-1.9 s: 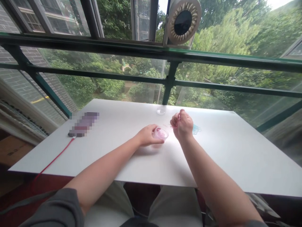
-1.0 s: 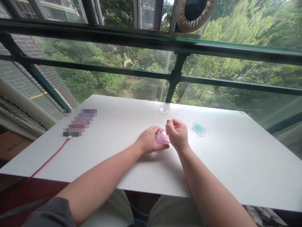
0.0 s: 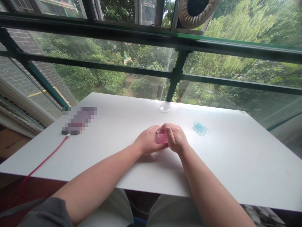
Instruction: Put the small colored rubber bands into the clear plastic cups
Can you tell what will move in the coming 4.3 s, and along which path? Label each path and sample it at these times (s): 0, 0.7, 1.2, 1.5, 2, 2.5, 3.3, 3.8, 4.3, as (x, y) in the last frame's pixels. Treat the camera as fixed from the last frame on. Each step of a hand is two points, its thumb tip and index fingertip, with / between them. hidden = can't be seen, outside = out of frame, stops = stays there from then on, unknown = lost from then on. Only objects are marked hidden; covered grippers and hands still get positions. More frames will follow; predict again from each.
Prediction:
clear plastic cup: (161, 137) (165, 138) (161, 133) (155, 130) stops
bunch of pink rubber bands: (163, 137) (165, 139) (162, 134) (156, 130) stops
left hand: (170, 145)/(164, 135) (169, 150)/(167, 131) (164, 143)/(162, 127) (158, 137)/(156, 124) stops
right hand: (166, 127)/(163, 136) (188, 118)/(175, 119) (195, 111)/(188, 114) (186, 122)/(187, 119) (183, 145)/(178, 143) (189, 131)/(184, 130) (173, 121)/(171, 118) (165, 120)/(165, 122) (189, 122)/(195, 114)

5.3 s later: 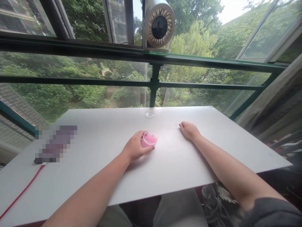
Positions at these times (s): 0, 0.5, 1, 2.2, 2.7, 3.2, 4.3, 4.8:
bunch of pink rubber bands: (150, 140) (150, 143) (147, 143) (150, 143) (149, 146) stops
bunch of blue rubber bands: hidden (159, 128) hidden (149, 139) stops
left hand: (153, 147)/(149, 134) (157, 149)/(152, 135) (156, 147)/(151, 139) (152, 146)/(146, 131) (147, 163)/(147, 151) (148, 160)/(149, 162) (133, 159)/(134, 161) (132, 160)/(135, 161)
right hand: (180, 125)/(182, 129) (160, 118)/(160, 126) (149, 135)/(152, 140) (194, 135)/(193, 132) (179, 141)/(178, 143) (168, 152)/(167, 156) (185, 119)/(180, 117) (175, 127)/(173, 127)

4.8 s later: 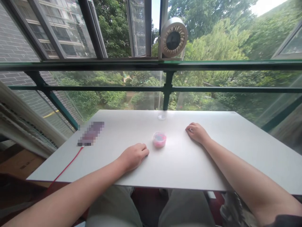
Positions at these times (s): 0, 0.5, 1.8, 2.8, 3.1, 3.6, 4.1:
left hand: (144, 155)/(146, 157) (138, 163)/(144, 160) (153, 133)/(158, 133) (143, 139)/(143, 140) (157, 135)/(158, 136) (158, 137)/(160, 131) (162, 146)/(161, 133)
right hand: (188, 130)/(186, 131) (203, 139)/(198, 140) (163, 135)/(161, 136) (171, 147)/(169, 149) (165, 136)/(164, 137) (173, 129)/(172, 127) (160, 123)/(162, 112)

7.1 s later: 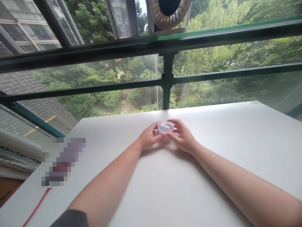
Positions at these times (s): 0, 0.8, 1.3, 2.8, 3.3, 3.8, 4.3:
clear plastic cup: (165, 131) (164, 135) (164, 131) (163, 131) (163, 133) (165, 134) (166, 140)
clear round plastic lid: (166, 127) (166, 129) (165, 126) (164, 124) (165, 126) (171, 129) (170, 136)
left hand: (166, 136)/(166, 124) (166, 144)/(165, 127) (168, 139)/(162, 124) (166, 135)/(166, 125) (161, 136)/(161, 127) (171, 142)/(166, 126) (170, 149)/(167, 132)
right hand: (167, 134)/(168, 122) (170, 135)/(165, 125) (165, 137)/(168, 120) (171, 129)/(167, 124) (172, 132)/(168, 127) (165, 136)/(168, 123) (167, 140)/(167, 133)

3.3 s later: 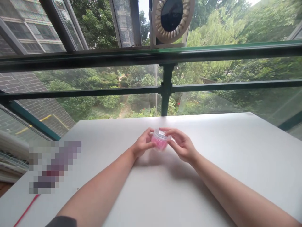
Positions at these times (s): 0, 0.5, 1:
clear plastic cup: (159, 141) (161, 141) (163, 148)
clear round plastic lid: (161, 135) (168, 138) (167, 144)
bunch of pink rubber bands: (159, 144) (160, 144) (161, 150)
left hand: (158, 144)/(158, 135) (167, 151)/(163, 133) (165, 157)/(164, 139)
right hand: (168, 141)/(165, 136) (162, 143)/(165, 131) (163, 148)/(163, 141)

